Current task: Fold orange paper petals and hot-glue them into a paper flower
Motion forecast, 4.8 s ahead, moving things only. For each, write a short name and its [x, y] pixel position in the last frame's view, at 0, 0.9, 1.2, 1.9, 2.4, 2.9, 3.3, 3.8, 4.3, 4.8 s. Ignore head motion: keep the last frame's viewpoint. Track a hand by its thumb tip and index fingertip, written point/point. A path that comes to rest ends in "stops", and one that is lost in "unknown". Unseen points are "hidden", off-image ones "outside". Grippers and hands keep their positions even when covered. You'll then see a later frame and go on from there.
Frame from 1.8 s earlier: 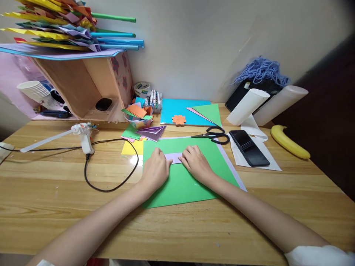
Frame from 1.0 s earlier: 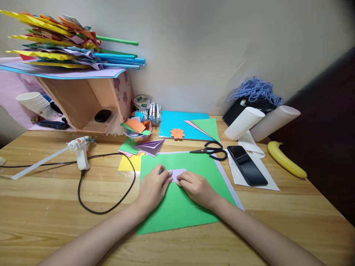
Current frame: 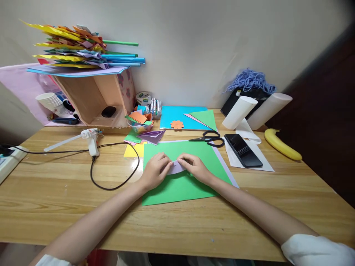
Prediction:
folded lavender paper: [175, 168] [174, 170] [175, 172] [175, 178] [177, 167] [177, 171] [175, 173] [176, 172] [177, 176] [177, 177]
left hand: [172, 163]/[171, 168] [174, 164]/[174, 169] [175, 166]/[173, 171] [176, 172]/[175, 176] [168, 163]/[175, 158] [172, 163]/[173, 167] [173, 163]/[172, 168] [176, 167]/[174, 167] [177, 170]/[176, 170] [178, 170]/[174, 170]
right hand: [179, 161]/[176, 164] [178, 163]/[177, 167] [176, 165]/[177, 170] [176, 170]/[179, 173] [179, 159]/[182, 162] [176, 165]/[176, 165] [175, 167]/[177, 169] [176, 166]/[178, 167] [176, 167]/[178, 170] [176, 166]/[177, 166]

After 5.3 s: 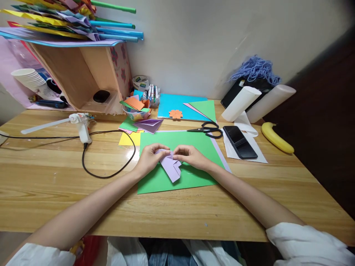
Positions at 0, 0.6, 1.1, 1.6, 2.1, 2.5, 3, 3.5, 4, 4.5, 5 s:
folded lavender paper: [170, 166] [171, 165] [170, 164] [171, 164] [171, 164] [171, 163] [172, 163] [170, 159] [170, 158] [171, 160] [171, 161]
left hand: [170, 151]/[169, 150] [171, 153]/[170, 148] [173, 155]/[170, 147] [173, 158]/[171, 145] [173, 157]/[170, 145] [173, 156]/[169, 144] [171, 154]/[170, 143] [173, 155]/[168, 145] [172, 152]/[167, 143] [172, 155]/[170, 145] [172, 155]/[172, 146]

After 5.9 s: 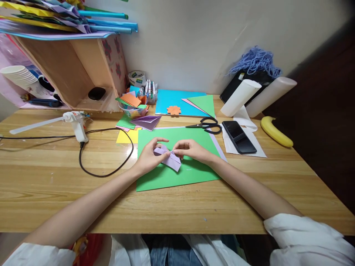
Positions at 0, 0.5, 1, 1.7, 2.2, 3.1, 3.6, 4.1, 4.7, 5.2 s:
left hand: [170, 153]/[168, 143] [170, 154]/[168, 144] [170, 154]/[168, 144] [171, 154]/[165, 146] [169, 148]/[162, 143] [168, 149]/[166, 156] stops

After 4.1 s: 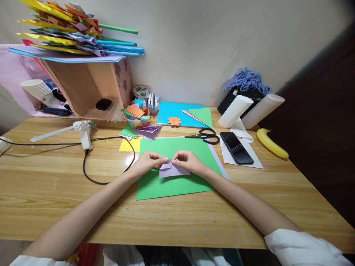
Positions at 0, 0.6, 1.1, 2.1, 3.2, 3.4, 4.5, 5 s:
left hand: [169, 159]/[169, 163] [170, 164]/[169, 166] [170, 163]/[168, 164] [171, 167]/[171, 170] [171, 166]/[169, 169] [171, 168]/[169, 172] [173, 166]/[169, 169] [171, 164]/[168, 169]

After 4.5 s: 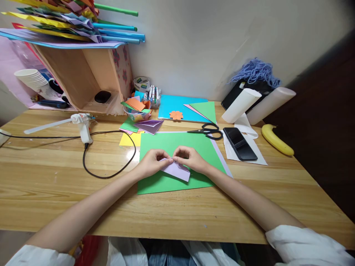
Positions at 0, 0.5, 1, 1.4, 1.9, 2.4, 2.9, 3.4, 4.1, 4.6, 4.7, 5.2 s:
folded lavender paper: [176, 170] [175, 169] [173, 157] [172, 167] [171, 166] [170, 166] [169, 161] [169, 165] [174, 170] [171, 164] [169, 160] [173, 156]
left hand: [175, 161]/[171, 164] [173, 160]/[170, 164] [172, 155]/[170, 153] [176, 157]/[173, 164] [171, 153]/[168, 161] [169, 152]/[172, 158] [173, 154]/[170, 157] [173, 156]/[168, 161] [174, 157]/[170, 166] [169, 153]/[166, 161] [168, 150]/[164, 158] [171, 155]/[167, 156]
right hand: [173, 159]/[175, 159] [173, 157]/[175, 159] [177, 150]/[178, 145] [173, 155]/[171, 153] [177, 157]/[167, 152] [177, 160]/[166, 154] [177, 154]/[169, 151] [173, 155]/[175, 157] [173, 157]/[175, 159] [178, 150]/[182, 153] [179, 149]/[180, 151] [177, 150]/[175, 153]

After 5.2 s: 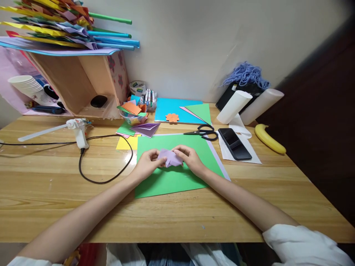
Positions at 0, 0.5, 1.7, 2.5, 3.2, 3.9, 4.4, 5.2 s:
left hand: [168, 157]/[164, 159] [169, 157]/[168, 153] [170, 157]/[170, 161] [167, 157]/[166, 166] stops
right hand: [173, 153]/[172, 155] [174, 152]/[174, 153] [173, 158]/[165, 152] [169, 158]/[169, 162] [171, 159]/[172, 161] [172, 156]/[173, 156] [171, 156]/[172, 152] [170, 157]/[173, 156]

